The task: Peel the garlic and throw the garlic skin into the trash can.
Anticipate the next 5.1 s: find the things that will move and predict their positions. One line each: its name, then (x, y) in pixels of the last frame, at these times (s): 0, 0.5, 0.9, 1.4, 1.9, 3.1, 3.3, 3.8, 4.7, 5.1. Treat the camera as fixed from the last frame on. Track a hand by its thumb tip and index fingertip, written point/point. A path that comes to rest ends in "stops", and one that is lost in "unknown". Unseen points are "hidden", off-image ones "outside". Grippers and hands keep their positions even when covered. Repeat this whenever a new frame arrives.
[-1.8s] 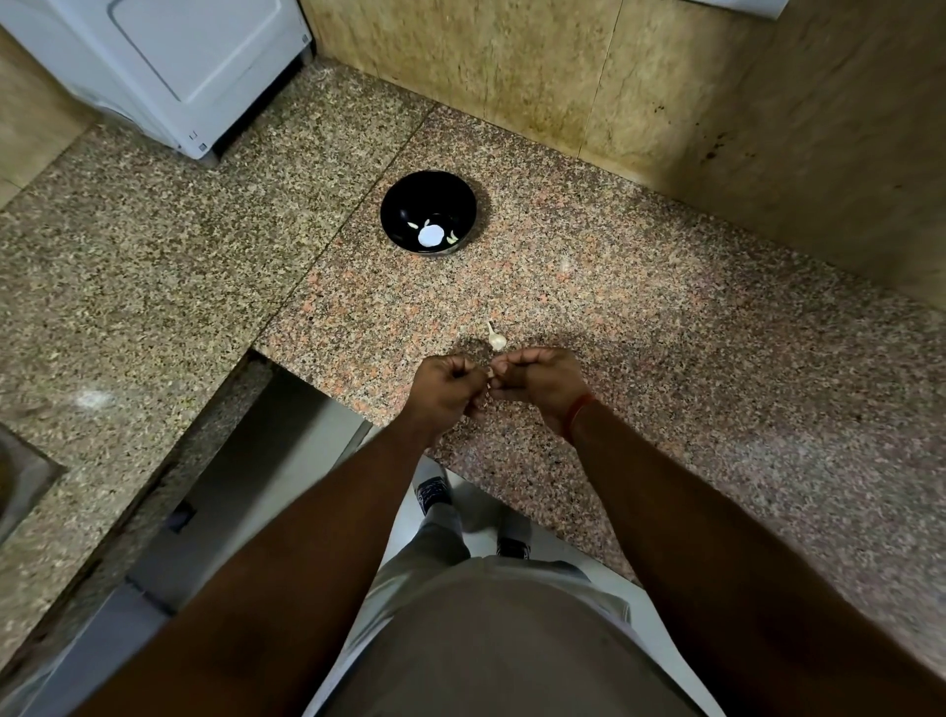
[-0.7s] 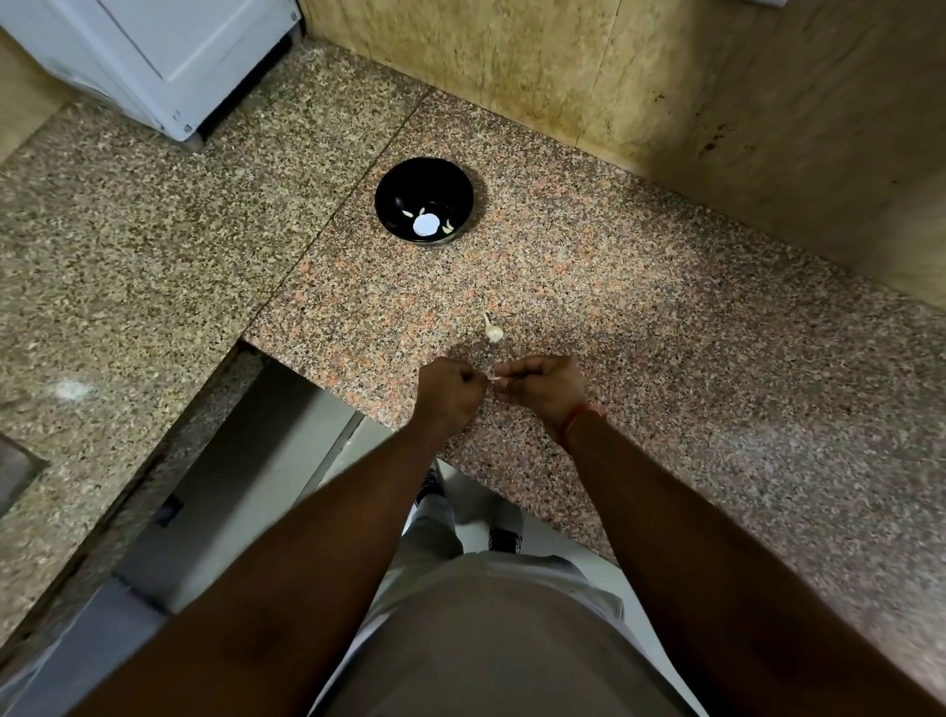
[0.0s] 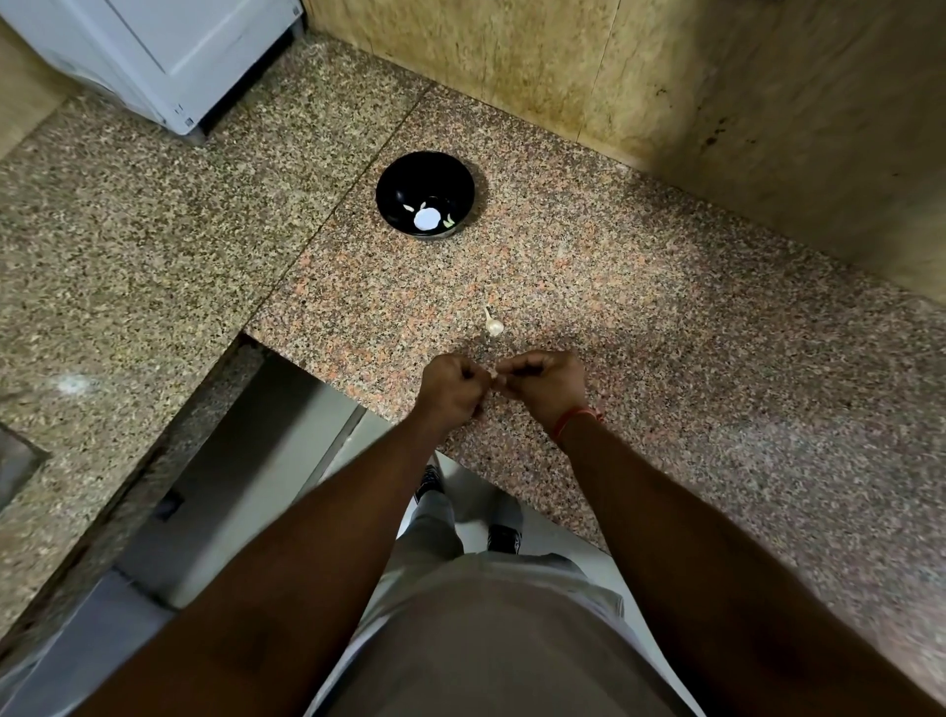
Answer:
small garlic clove: (494, 375) (500, 368) (522, 351) (507, 359) (501, 364) (490, 355) stops
left hand: (487, 375)/(486, 395) (489, 370)/(494, 383) (477, 385)/(479, 387) (478, 382)/(477, 389) (443, 372)/(455, 374) (483, 359)/(479, 372) (482, 359)/(476, 374) (484, 365)/(481, 374) (486, 353)/(486, 362) (482, 362)/(485, 372)
right hand: (501, 384)/(501, 372) (509, 372)/(509, 365) (528, 356)/(522, 351) (516, 363)/(511, 357) (508, 371)/(504, 362) (496, 357)/(496, 358) (496, 361)/(496, 361) (499, 362)/(495, 362) (503, 355)/(498, 353) (499, 366)/(493, 357)

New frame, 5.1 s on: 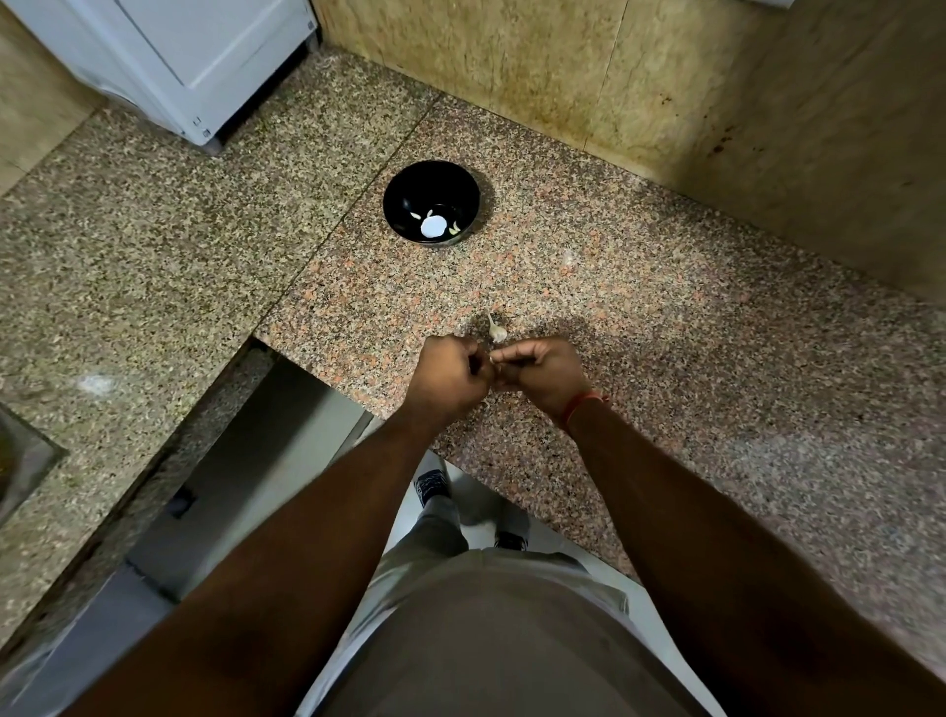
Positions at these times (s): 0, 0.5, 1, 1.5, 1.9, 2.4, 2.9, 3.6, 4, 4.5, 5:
small garlic clove: (492, 359) (488, 365) (485, 359) (498, 361) (526, 375) hidden hidden hidden hidden (505, 391) (505, 391)
papery garlic skin: hidden hidden hidden (478, 369) (473, 383) (458, 396) (437, 414) (446, 409) (452, 407) (387, 453) (167, 649)
left hand: (483, 368)/(485, 379) (484, 375)/(482, 382) (474, 369)/(476, 376) (470, 373)/(475, 374) (464, 383)/(468, 390) (459, 403)/(452, 410) (446, 416)/(440, 416) (448, 401)/(456, 400) (436, 417)/(447, 412) (387, 468)/(388, 468) (166, 678)/(168, 673)
right hand: (499, 372)/(494, 364) (497, 379)/(489, 368) (494, 374)/(488, 361) (504, 376)/(502, 364) (525, 383)/(524, 374) (516, 392)/(503, 383) (500, 395)/(480, 384) (492, 392)/(478, 393) (488, 404)/(481, 397) (414, 458)/(411, 447) (177, 664)/(171, 653)

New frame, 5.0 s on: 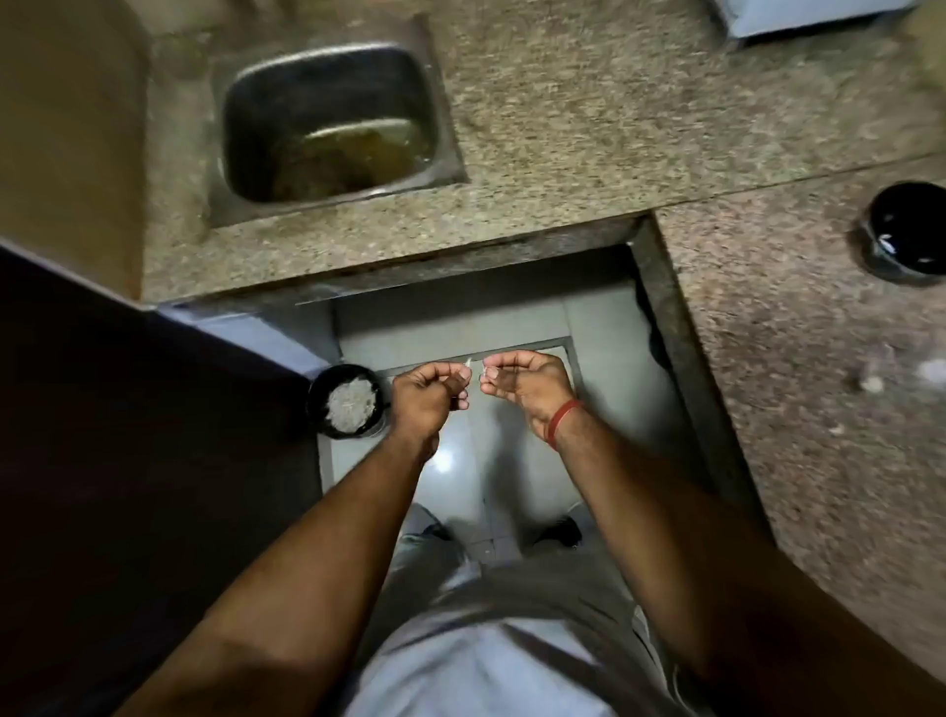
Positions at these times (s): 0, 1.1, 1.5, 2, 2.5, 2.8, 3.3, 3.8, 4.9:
small garlic clove: (837, 430) hidden hidden hidden hidden hidden hidden (835, 428) (932, 246)
left hand: (454, 380)/(455, 379) (346, 415)/(344, 410) (320, 410)/(336, 403) (322, 412)/(331, 412) (331, 382)/(323, 372) (428, 344)/(418, 319) (775, 357)/(766, 311) (807, 408)/(799, 385) (793, 316)/(818, 285)
right hand: (476, 379)/(477, 369) (351, 407)/(344, 406) (335, 411)/(332, 403) (348, 404)/(341, 391) (350, 375)/(345, 352) (457, 343)/(459, 315) (792, 367)/(798, 325) (872, 441)/(853, 423) outside/(944, 243)

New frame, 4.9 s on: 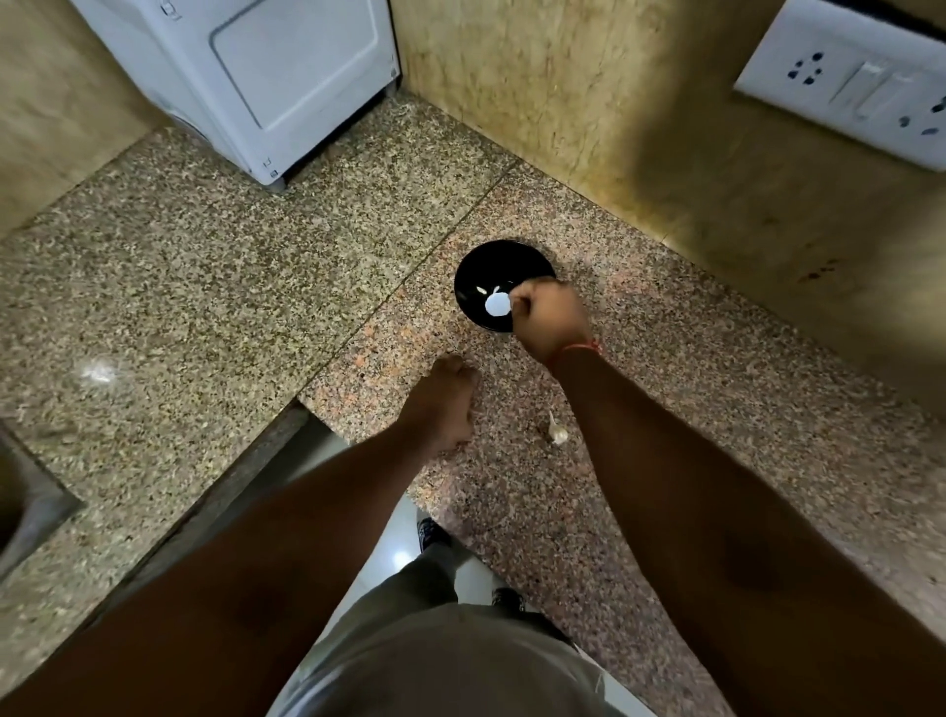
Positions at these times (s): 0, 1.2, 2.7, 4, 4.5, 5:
garlic bulb with stem: (557, 433) (543, 448) (557, 437) (523, 460) (538, 457) (538, 457)
small garlic clove: hidden hidden hidden (543, 458) (552, 502) (553, 527)
left hand: (465, 424)/(468, 378) (535, 460)/(535, 450) (542, 443)/(548, 451) (528, 463)/(536, 468) (539, 512)/(542, 512) (545, 533)/(547, 527)
right hand: (519, 299)/(515, 307) (556, 466)/(554, 449) (564, 455)/(564, 444) (554, 476)/(547, 457) (559, 514)/(558, 503) (554, 537)/(556, 534)

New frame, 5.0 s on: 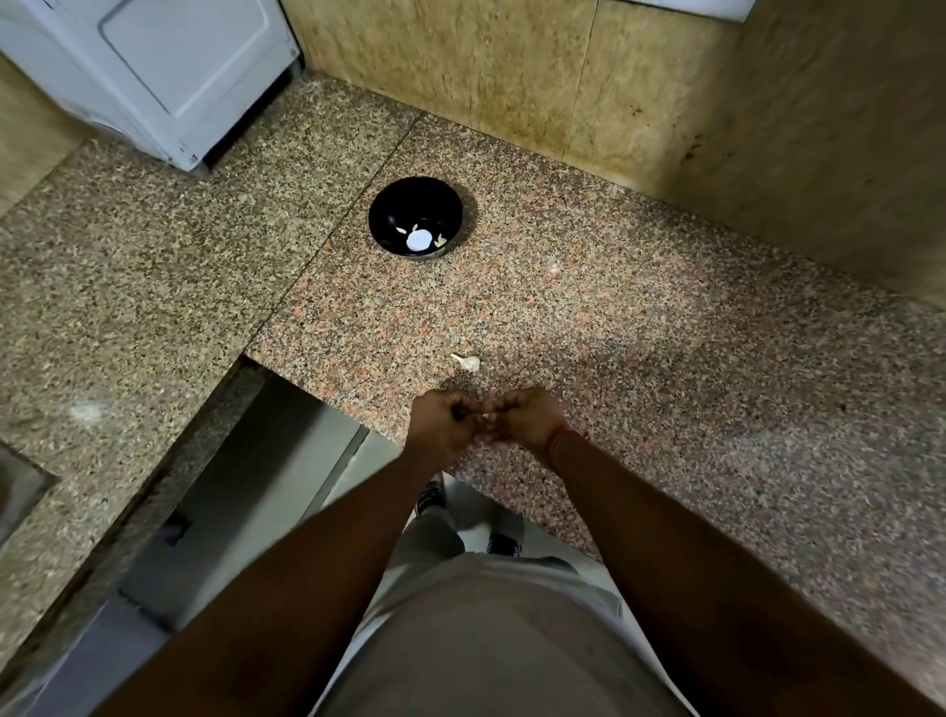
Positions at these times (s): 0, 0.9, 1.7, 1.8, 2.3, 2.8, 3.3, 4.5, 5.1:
small garlic clove: (486, 415) (479, 428) (485, 425) (486, 418) (491, 416) (496, 404) (503, 378) (506, 377) (513, 380)
left hand: (480, 422)/(481, 416) (471, 434)/(462, 440) (468, 432)/(468, 434) (470, 428)/(474, 430) (476, 417)/(477, 426) (484, 414)/(483, 420) (478, 400)/(487, 401) (502, 388)/(502, 388) (505, 387)/(507, 393)
right hand: (488, 424)/(490, 421) (495, 429)/(485, 432) (499, 425)/(489, 424) (497, 424)/(491, 419) (500, 419)/(496, 416) (498, 414)/(500, 405) (509, 388)/(503, 383) (513, 393)/(514, 379) (523, 391)/(520, 385)

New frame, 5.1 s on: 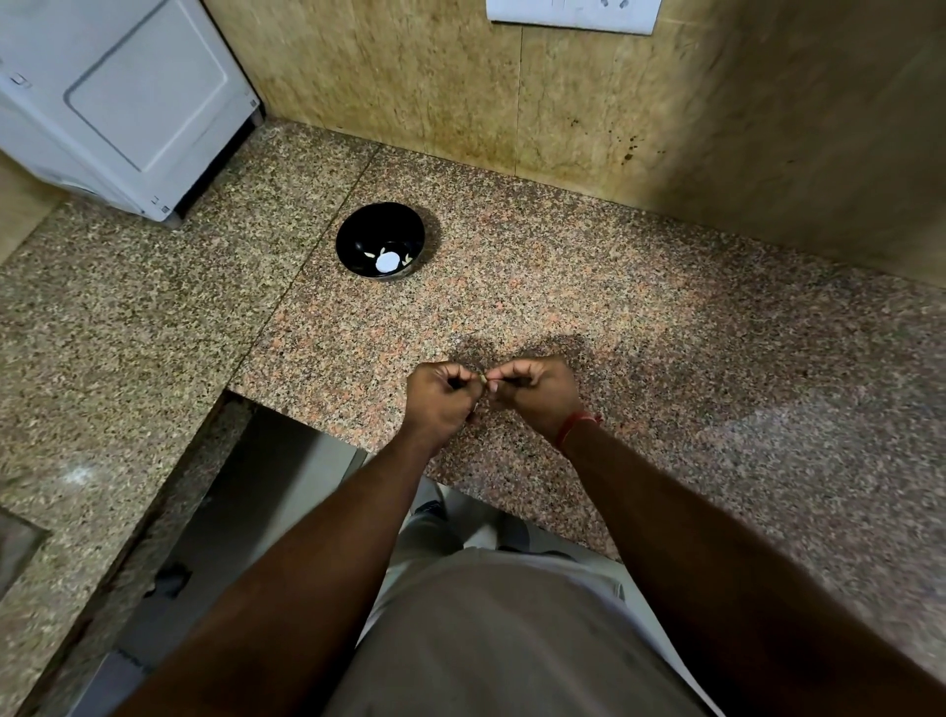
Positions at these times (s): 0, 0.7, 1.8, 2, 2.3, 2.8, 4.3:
small garlic clove: (485, 380) (488, 384) (498, 371) (500, 377) (494, 383) (494, 383) (507, 382)
right hand: (496, 390)/(491, 384) (499, 392)/(496, 386) (502, 377)/(496, 377) (503, 382)/(499, 381) (503, 390)/(499, 383) (506, 393)/(498, 382) (514, 380)/(508, 365)

